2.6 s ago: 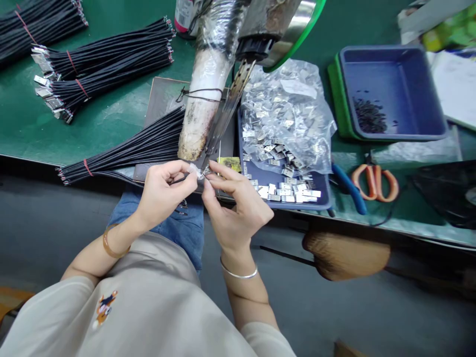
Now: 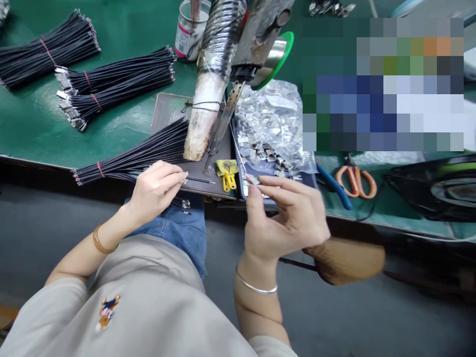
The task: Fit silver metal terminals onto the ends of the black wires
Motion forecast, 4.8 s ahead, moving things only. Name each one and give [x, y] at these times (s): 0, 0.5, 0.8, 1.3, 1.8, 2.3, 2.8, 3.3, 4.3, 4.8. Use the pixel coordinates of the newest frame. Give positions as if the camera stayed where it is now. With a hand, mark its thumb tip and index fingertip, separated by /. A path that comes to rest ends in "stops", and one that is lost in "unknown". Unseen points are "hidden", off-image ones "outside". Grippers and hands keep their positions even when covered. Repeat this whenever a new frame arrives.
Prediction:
black wire: [190, 178] [185, 189] [184, 188] [184, 196] [183, 196] [184, 196] [185, 195] [187, 190] [179, 187] [180, 181]
silver metal terminal: [252, 179] [207, 180] [205, 180] [206, 182] [206, 181] [207, 182] [207, 181] [206, 179] [217, 179] [208, 176]
thin silver solder wire: [242, 167] [217, 165] [214, 164] hidden hidden hidden hidden hidden [224, 158] [221, 161]
left hand: [183, 179]/[186, 180] [200, 188]/[203, 191] [200, 189]/[201, 191] [202, 190]/[203, 196] [202, 190]/[206, 192] [202, 190]/[200, 198] [203, 191]/[204, 193] [202, 189]/[198, 196] [203, 188]/[202, 193] [204, 180]/[202, 188]
right hand: [248, 185]/[249, 190] [210, 186]/[207, 188] [208, 186]/[205, 189] [212, 190]/[206, 191] [207, 188]/[207, 189] [210, 190]/[206, 189] [208, 190]/[206, 191] [207, 187]/[205, 187] [225, 193]/[221, 188] [210, 190]/[211, 194]

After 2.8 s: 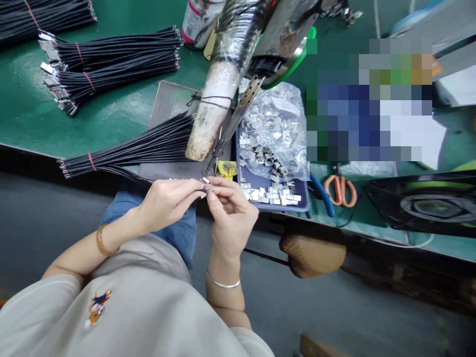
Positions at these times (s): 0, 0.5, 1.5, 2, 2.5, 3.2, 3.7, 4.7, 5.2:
black wire: [182, 195] [185, 190] [176, 186] [179, 180] [182, 175] [183, 176] [182, 177] [182, 179] [183, 182]
silver metal terminal: [206, 181] [205, 180] [218, 181] [208, 177] [215, 170] [212, 172] [211, 172] [210, 175] [210, 178]
left hand: [201, 192]/[202, 194] [200, 190]/[196, 197] [202, 190]/[200, 194] [204, 182]/[201, 189] [205, 175]/[206, 180] [206, 176]/[205, 180] [205, 178]/[205, 183] [204, 181]/[206, 184] [204, 182]/[201, 188]
right hand: [206, 191]/[204, 192] [206, 188]/[203, 188] [225, 196]/[222, 191] [208, 191]/[209, 195] [212, 184]/[208, 193] [211, 180]/[211, 184] [209, 180]/[209, 186] [208, 182]/[207, 190] [211, 184]/[209, 189]

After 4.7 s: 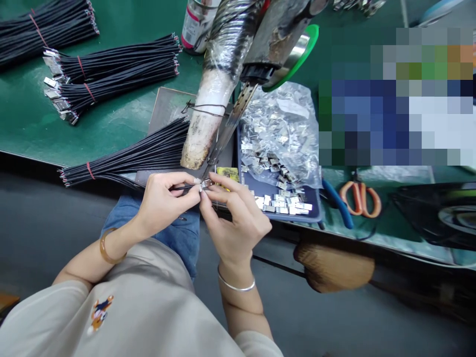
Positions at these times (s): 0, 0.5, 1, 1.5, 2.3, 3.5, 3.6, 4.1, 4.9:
black wire: [178, 187] [179, 190] [167, 200] [166, 198] [177, 186] [164, 208] hidden hidden hidden
black wire: hidden hidden hidden hidden hidden hidden hidden [184, 177] [171, 191]
silver metal terminal: [206, 183] [206, 187] [201, 205] [192, 197] [206, 182] hidden hidden hidden hidden
thin silver solder wire: hidden [217, 170] [220, 174] [222, 172] [226, 160] hidden hidden hidden hidden
left hand: [200, 190]/[203, 192] [199, 191]/[198, 197] [195, 205]/[189, 216] [198, 206]/[190, 212] [204, 182]/[194, 192] [187, 208]/[189, 210] [182, 190]/[184, 191] [180, 176]/[179, 183] [203, 200]/[193, 199]
right hand: [204, 191]/[202, 199] [207, 193]/[204, 198] [210, 199]/[210, 204] [195, 199]/[192, 204] [208, 193]/[206, 197] unknown

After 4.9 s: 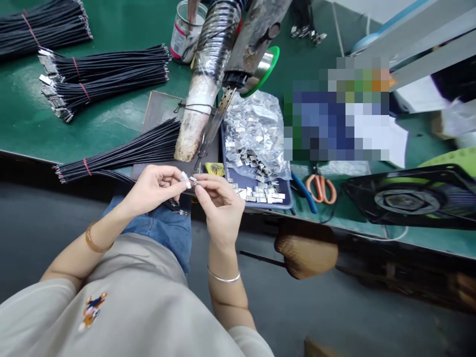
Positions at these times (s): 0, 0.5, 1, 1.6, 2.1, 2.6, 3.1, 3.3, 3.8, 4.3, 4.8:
black wire: [167, 183] [168, 188] [170, 185] [171, 186] [169, 182] [173, 176] [173, 175] [172, 177] [174, 179] [175, 179] [174, 183]
silver metal terminal: [193, 179] [189, 189] [196, 181] [204, 182] [196, 179] [200, 171] [202, 169] [201, 172] [199, 174] [200, 174] [198, 178]
thin silver solder wire: hidden hidden hidden [209, 161] [206, 168] [203, 174] [199, 180] [199, 183] hidden hidden hidden
left hand: [196, 190]/[187, 190] [194, 200]/[190, 200] [190, 191]/[187, 196] [194, 193]/[190, 195] [193, 185]/[187, 190] [193, 178]/[189, 182] [193, 176]/[192, 179] [192, 178]/[191, 182] [191, 180]/[189, 183] [193, 176]/[191, 182] [193, 183]/[193, 190]
right hand: [195, 186]/[193, 187] [191, 192]/[191, 195] [197, 191]/[193, 186] [206, 193]/[202, 191] [199, 191]/[199, 193] [197, 187]/[194, 194] [197, 186]/[195, 193] [198, 187]/[196, 197] [199, 184]/[199, 187] stops

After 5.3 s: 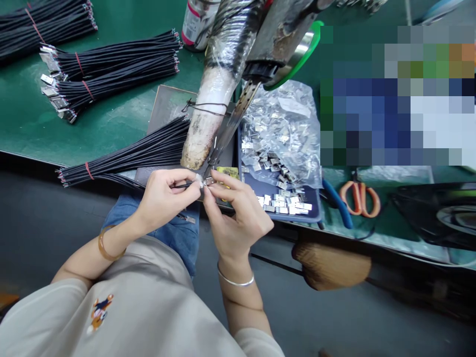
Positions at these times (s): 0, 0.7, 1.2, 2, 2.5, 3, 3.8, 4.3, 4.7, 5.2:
black wire: [181, 185] [178, 201] [167, 198] [172, 195] [175, 188] [178, 183] [172, 212] hidden hidden hidden
silver metal terminal: [208, 180] [206, 203] [193, 196] [204, 190] [203, 185] [207, 180] hidden hidden hidden hidden
thin silver solder wire: hidden [220, 183] [225, 174] [239, 181] [225, 162] hidden hidden hidden hidden hidden
left hand: [200, 187]/[199, 192] [196, 206]/[198, 210] [192, 204]/[193, 210] [200, 202]/[195, 203] [201, 192]/[196, 198] [203, 184]/[199, 189] [197, 222]/[199, 218] unknown
right hand: [206, 188]/[206, 195] [212, 199]/[215, 205] [195, 202]/[193, 204] [233, 204]/[235, 200] [207, 193]/[206, 199] [206, 187]/[207, 193] unknown

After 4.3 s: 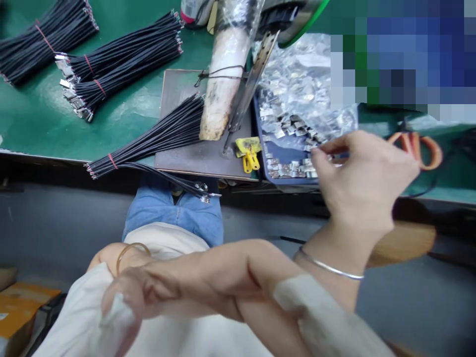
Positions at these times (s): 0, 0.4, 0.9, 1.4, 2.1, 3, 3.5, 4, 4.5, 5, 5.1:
black wire: hidden hidden [197, 145] [199, 177] [194, 176] [200, 172] [195, 170] [196, 168] [199, 162] stops
silver metal terminal: hidden hidden [309, 139] [234, 165] [221, 169] [236, 162] [222, 168] [233, 161] [232, 154] [233, 147] [232, 152]
thin silver solder wire: hidden hidden hidden [243, 144] [225, 146] [241, 143] [238, 146] [243, 145] [244, 141] [230, 162] [232, 165]
right hand: [308, 149]/[315, 158] [295, 143]/[299, 154] [303, 149]/[309, 159] [240, 171]/[237, 175] [222, 178]/[221, 178] [237, 172]/[237, 172] [228, 175]/[227, 176] [238, 173]/[239, 172] [233, 171]/[233, 177] stops

